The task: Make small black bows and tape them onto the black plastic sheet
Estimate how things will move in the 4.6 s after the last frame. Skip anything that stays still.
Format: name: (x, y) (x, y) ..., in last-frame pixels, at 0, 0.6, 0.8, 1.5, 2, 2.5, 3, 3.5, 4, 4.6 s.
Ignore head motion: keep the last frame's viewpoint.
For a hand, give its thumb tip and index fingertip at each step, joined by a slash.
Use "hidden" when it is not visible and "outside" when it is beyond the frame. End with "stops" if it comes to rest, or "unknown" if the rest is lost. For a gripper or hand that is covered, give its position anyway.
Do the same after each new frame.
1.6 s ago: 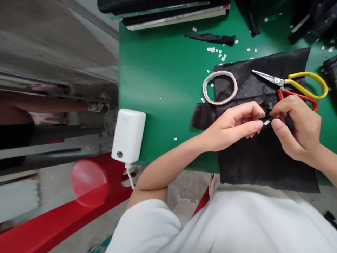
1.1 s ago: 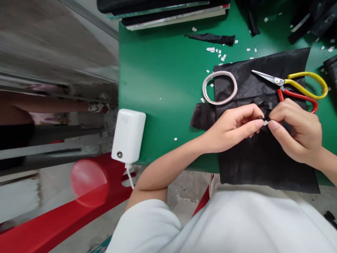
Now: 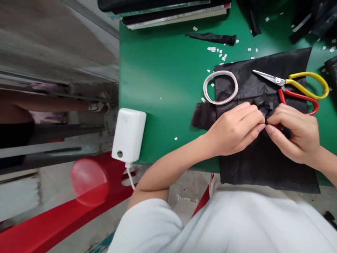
small black ribbon strip: (266, 123) (266, 124) (266, 124) (267, 124) (266, 124) (266, 124) (266, 123) (267, 123) (273, 116) (273, 113)
left hand: (266, 128)/(259, 133) (265, 128)/(259, 135) (265, 128)/(259, 136) (266, 128)/(259, 135) (264, 128)/(258, 137) (261, 125)/(257, 136) (264, 127)/(259, 135) (262, 125)/(259, 134) (253, 126)/(249, 135) (256, 124)/(260, 132)
right hand: (267, 127)/(269, 136) (266, 128)/(270, 138) (266, 129)/(270, 138) (267, 129)/(269, 139) (265, 130)/(268, 138) (266, 130)/(269, 138) (265, 126)/(270, 137) (267, 127)/(274, 137) (275, 113)/(277, 123) (275, 111)/(275, 122)

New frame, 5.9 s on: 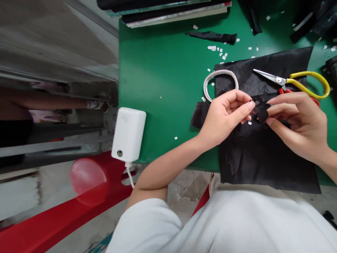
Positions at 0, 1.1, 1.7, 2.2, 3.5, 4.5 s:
left hand: (263, 104)/(249, 107) (258, 110)/(254, 113) (263, 115)/(259, 117) (264, 117)/(261, 118) (259, 104)/(255, 109) (231, 99)/(237, 87)
right hand: (268, 122)/(267, 105) (263, 121)/(268, 126) (264, 116)/(265, 124) (266, 114)/(264, 121) (286, 111)/(283, 111) (290, 100)/(297, 80)

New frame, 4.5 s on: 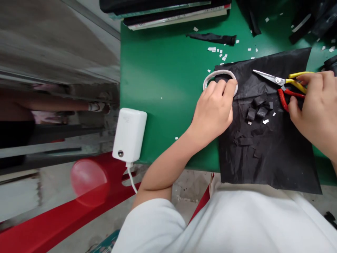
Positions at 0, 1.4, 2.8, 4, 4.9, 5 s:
white tape roll: (221, 83) (241, 71) (245, 76) (223, 82) stops
scissors with yellow and red handles: (291, 84) (290, 90) (282, 99) (287, 88) stops
left hand: (231, 99)/(237, 87) (244, 93)/(249, 67) (246, 95)/(254, 84) (239, 95)/(243, 85) (246, 100)/(250, 98) (248, 101)/(252, 101)
right hand: (289, 100)/(297, 80) (273, 113)/(293, 87) (278, 108)/(292, 108) (283, 99)/(293, 84) (270, 129)/(270, 131) (271, 131)/(271, 133)

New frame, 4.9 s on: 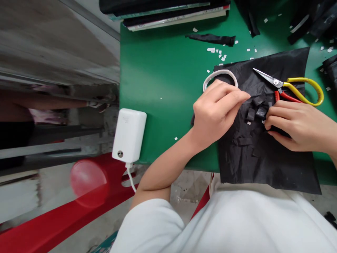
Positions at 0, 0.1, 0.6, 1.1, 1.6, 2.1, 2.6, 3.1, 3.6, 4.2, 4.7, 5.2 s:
small black ribbon strip: hidden hidden (273, 116) (268, 118) (264, 115) (267, 107) (264, 111) (262, 113) (261, 115) (260, 116) (261, 114) (260, 111)
left hand: (245, 100)/(249, 99) (247, 101)/(251, 101) (263, 125)/(277, 103) (260, 117)/(263, 98) (262, 116)/(265, 105) (259, 112)/(264, 111) (269, 118)/(260, 100) (268, 115)/(249, 107) (269, 111)/(248, 107) (270, 113)/(248, 109) (268, 112)/(260, 109) (263, 108)/(260, 108)
right hand: (269, 129)/(269, 131) (270, 131)/(270, 133) (275, 118)/(287, 118) (276, 120)/(277, 110) (265, 118)/(269, 124) (270, 111)/(271, 116) (263, 113)/(269, 114) (266, 116)/(260, 111) (266, 116)/(255, 111) (265, 120)/(251, 119) (263, 121)/(255, 118) (261, 120)/(255, 111)

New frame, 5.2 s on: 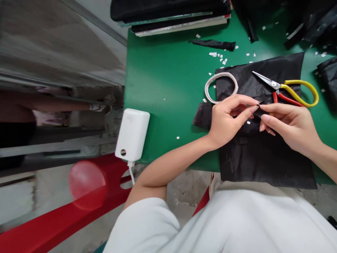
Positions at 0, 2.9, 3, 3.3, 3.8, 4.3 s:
small black ribbon strip: (259, 110) (264, 116) (267, 119) (270, 126) (264, 120) (267, 120)
left hand: (261, 107)/(258, 107) (269, 116)/(256, 108) (273, 121)/(259, 113) (278, 136)/(262, 123) (276, 131)/(258, 121) (281, 129)/(263, 122)
right hand: (260, 119)/(254, 111) (333, 143)/outside (315, 145)/(322, 136) (267, 134)/(275, 137) (263, 122)/(277, 133) (267, 121)/(278, 134)

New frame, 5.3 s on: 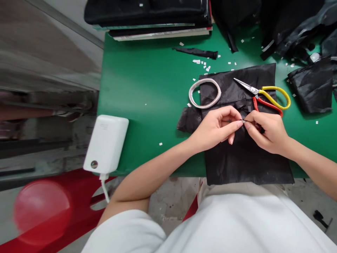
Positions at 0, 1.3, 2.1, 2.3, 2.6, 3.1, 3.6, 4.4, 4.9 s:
left hand: (253, 124)/(240, 124) (247, 129)/(242, 127) (253, 132)/(242, 128) (253, 130)/(242, 127) (254, 128)/(242, 125) (244, 124)/(239, 122) (243, 127)/(242, 129) stops

